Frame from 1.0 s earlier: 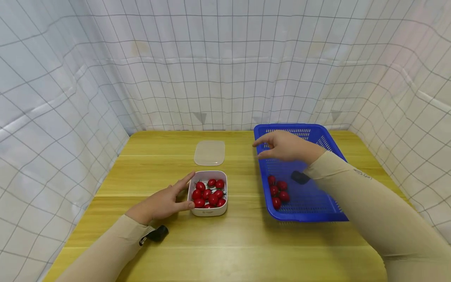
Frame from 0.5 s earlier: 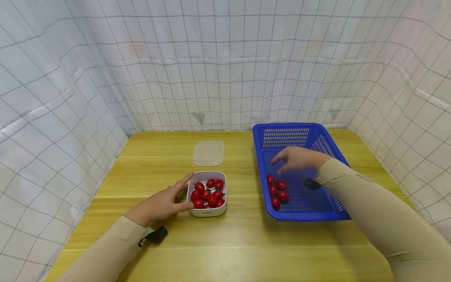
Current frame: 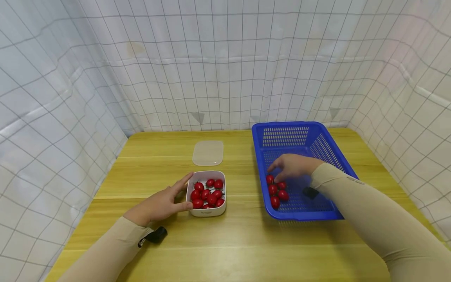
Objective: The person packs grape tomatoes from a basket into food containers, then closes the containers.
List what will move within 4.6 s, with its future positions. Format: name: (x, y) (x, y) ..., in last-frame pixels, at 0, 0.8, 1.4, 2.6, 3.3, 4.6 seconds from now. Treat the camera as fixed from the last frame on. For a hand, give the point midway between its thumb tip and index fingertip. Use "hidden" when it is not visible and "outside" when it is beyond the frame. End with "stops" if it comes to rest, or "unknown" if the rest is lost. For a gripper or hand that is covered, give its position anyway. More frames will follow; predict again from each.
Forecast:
red grape tomato: (270, 179) (270, 179) (270, 178) (270, 175) (267, 157) (205, 193)
right hand: (264, 178) (262, 181) (263, 180) (263, 177) (258, 161) (201, 175)

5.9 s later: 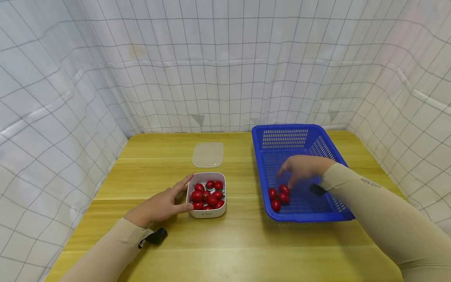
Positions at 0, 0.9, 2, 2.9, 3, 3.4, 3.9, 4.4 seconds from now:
red grape tomato: (284, 189) (274, 185) (270, 179) (266, 159) (265, 157) (250, 157) (237, 159) (230, 161)
right hand: (276, 184) (267, 187) (263, 182) (258, 163) (256, 162) (242, 161) (229, 163) (222, 165)

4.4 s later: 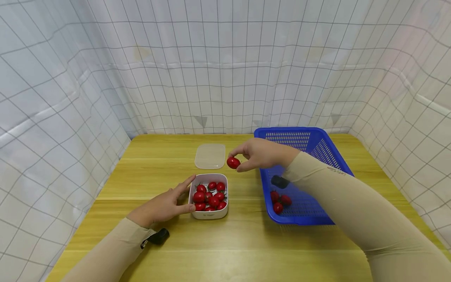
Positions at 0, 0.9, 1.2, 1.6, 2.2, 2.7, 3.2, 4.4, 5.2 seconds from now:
red grape tomato: (233, 163) (217, 174) (215, 176) (212, 178) (211, 186) stops
right hand: (225, 167) (211, 178) (208, 181) (205, 183) (206, 181) (239, 165) (270, 180) (277, 197) (277, 194)

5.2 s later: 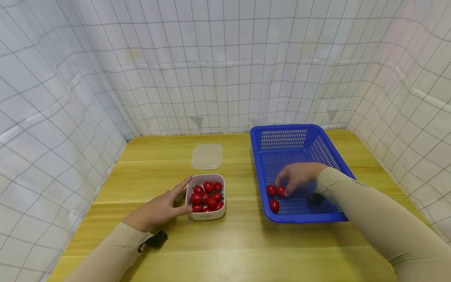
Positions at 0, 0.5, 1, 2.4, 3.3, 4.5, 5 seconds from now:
red grape tomato: (281, 191) (281, 192) (281, 192) (252, 170) hidden hidden hidden
right hand: (275, 193) (275, 193) (276, 193) (248, 172) (197, 184) (263, 185) (264, 192)

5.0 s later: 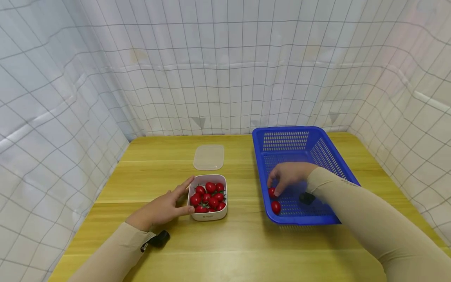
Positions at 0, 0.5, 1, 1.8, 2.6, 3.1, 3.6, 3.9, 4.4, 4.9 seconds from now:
red grape tomato: (272, 193) (272, 192) (272, 192) (272, 192) (272, 192) (272, 193) (273, 192) (274, 190) (274, 174) (230, 173)
right hand: (266, 192) (265, 193) (265, 193) (266, 193) (266, 193) (266, 193) (267, 193) (268, 191) (267, 175) (223, 174)

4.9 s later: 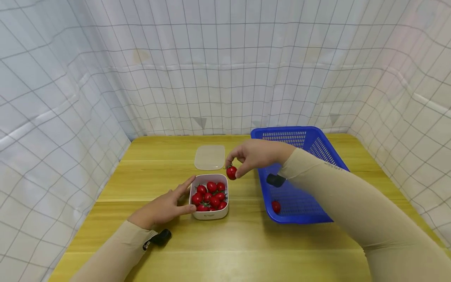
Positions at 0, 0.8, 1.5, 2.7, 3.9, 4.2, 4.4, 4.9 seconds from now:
red grape tomato: (276, 206) (276, 206) (277, 207) (274, 194) (267, 164) (243, 167) (230, 171) (216, 176)
right hand: (225, 174) (257, 178) (272, 204) (268, 195) (260, 166) (237, 170) (224, 173) (212, 178)

